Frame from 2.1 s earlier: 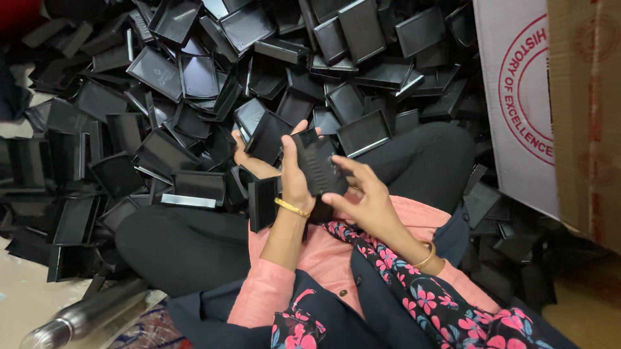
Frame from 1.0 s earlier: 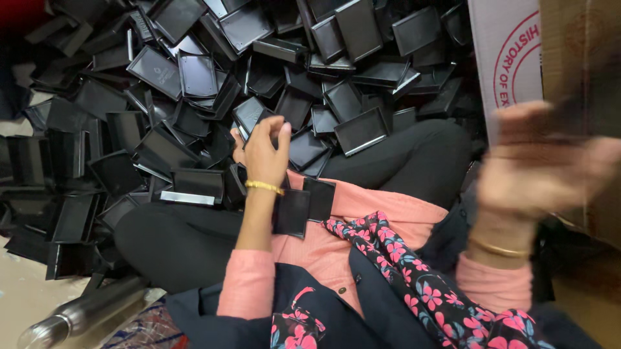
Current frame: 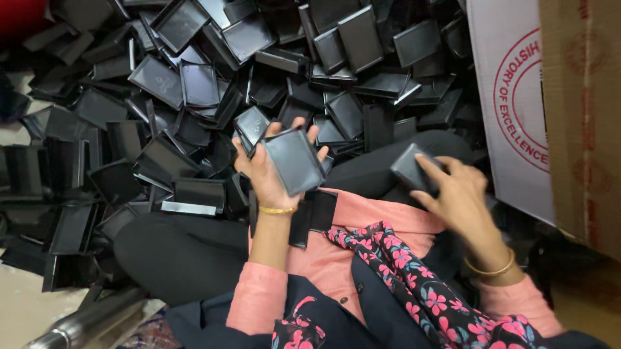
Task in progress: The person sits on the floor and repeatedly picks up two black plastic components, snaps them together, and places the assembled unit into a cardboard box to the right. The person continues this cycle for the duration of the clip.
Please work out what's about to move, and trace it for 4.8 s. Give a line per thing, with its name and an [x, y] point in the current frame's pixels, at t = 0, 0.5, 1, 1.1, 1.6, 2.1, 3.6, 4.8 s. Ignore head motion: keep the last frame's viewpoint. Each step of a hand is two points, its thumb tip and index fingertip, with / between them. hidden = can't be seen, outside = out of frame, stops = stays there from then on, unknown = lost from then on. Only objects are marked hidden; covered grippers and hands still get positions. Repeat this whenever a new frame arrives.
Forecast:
black plastic tray: [294, 162] [327, 177] [323, 185] [322, 187] hidden hidden hidden hidden
black ribbed plastic cover: [415, 170] [339, 176] [330, 175] [329, 179] hidden hidden hidden hidden
black plastic tray: hidden [272, 143] [272, 143] [272, 143] [270, 136] [303, 161] hidden hidden
black plastic tray: hidden hidden hidden hidden [310, 166] hidden [305, 162] [331, 169]
black ribbed plastic cover: hidden hidden hidden hidden hidden hidden [389, 115] [351, 175]
left hand: [264, 151]/[281, 129] [311, 147]/[326, 131] [292, 140]/[300, 153] [290, 141]/[299, 155] [284, 142]/[275, 126] [271, 140]/[287, 127] [336, 176]/[326, 173] [310, 136]/[337, 123]
right hand: [414, 196]/[413, 155] [341, 194]/[348, 155] [335, 208]/[339, 192] [332, 209]/[339, 196] [506, 117]/[503, 109] [369, 141]/[388, 125] [486, 103]/[494, 94] [352, 196]/[361, 155]

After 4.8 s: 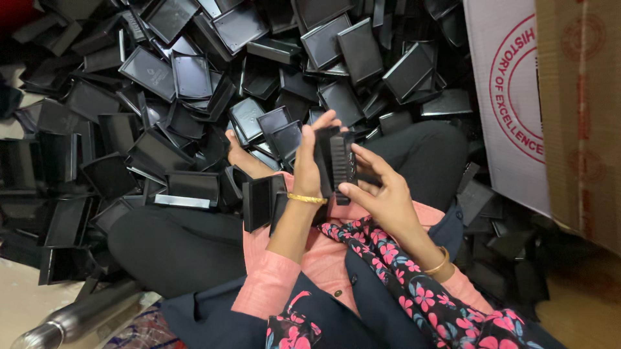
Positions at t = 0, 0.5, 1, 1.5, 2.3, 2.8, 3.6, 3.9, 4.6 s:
black plastic tray: [325, 161] [330, 182] [551, 128] hidden hidden hidden hidden hidden hidden
black ribbed plastic cover: [343, 167] [336, 173] [556, 118] hidden hidden hidden hidden hidden hidden
black plastic tray: hidden hidden [322, 157] [302, 159] [313, 167] [311, 165] [328, 178] hidden hidden
black ribbed plastic cover: [408, 71] [408, 71] [408, 71] [407, 54] [333, 153] [327, 162] [334, 169] hidden hidden
black plastic tray: hidden hidden hidden hidden [317, 92] [317, 92] [317, 92] [323, 88] [292, 165]
black ribbed plastic cover: hidden hidden hidden hidden [359, 119] [359, 119] [359, 119] [359, 119] [339, 123]
left hand: [303, 128]/[330, 115] [313, 131]/[320, 142] [317, 136]/[307, 128] [299, 166]/[292, 142] [290, 140]/[317, 127] [288, 131]/[315, 115] [308, 126]/[299, 146] [329, 86]/[318, 53] [265, 137]/[281, 129]
right hand: [345, 188]/[354, 147] [347, 184]/[335, 177] [548, 154]/[513, 142] [390, 39]/[402, 34] [340, 163]/[347, 128] [330, 189]/[338, 143] [339, 190]/[351, 178] [585, 129]/[544, 117] [362, 126]/[362, 114]

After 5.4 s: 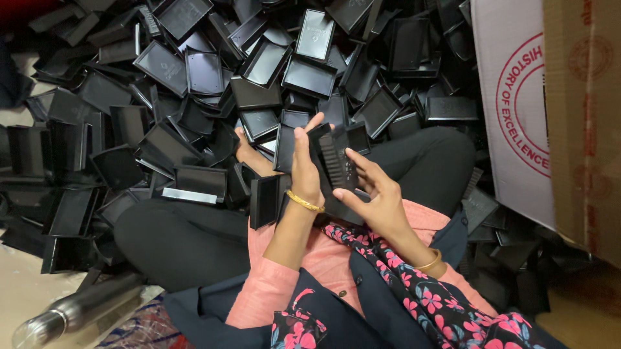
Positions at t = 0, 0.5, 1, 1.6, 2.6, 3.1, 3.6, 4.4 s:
black plastic tray: [320, 158] [329, 184] [599, 157] hidden hidden hidden hidden hidden
black ribbed plastic cover: [338, 161] [336, 175] [604, 146] hidden hidden hidden hidden hidden
black plastic tray: [287, 147] [287, 147] [296, 147] [306, 176] [330, 163] [339, 184] [548, 122] hidden
black ribbed plastic cover: [376, 111] [376, 111] [376, 111] [391, 111] [346, 161] [346, 174] [554, 110] hidden
black ribbed plastic cover: hidden hidden hidden hidden [394, 103] [394, 103] [394, 103] [424, 100]
left hand: [295, 131]/[321, 117] [315, 136]/[314, 147] [320, 135]/[302, 114] [306, 163]/[280, 131] [311, 134]/[331, 122] [317, 132]/[323, 144] [314, 120]/[305, 113] [293, 146]/[295, 135]
right hand: [337, 194]/[349, 150] [348, 192]/[335, 175] [602, 192]/[551, 145] [404, 106]/[394, 93] [344, 182]/[357, 148] [360, 174]/[341, 173] [529, 159]/[526, 140] [420, 124]/[423, 79]

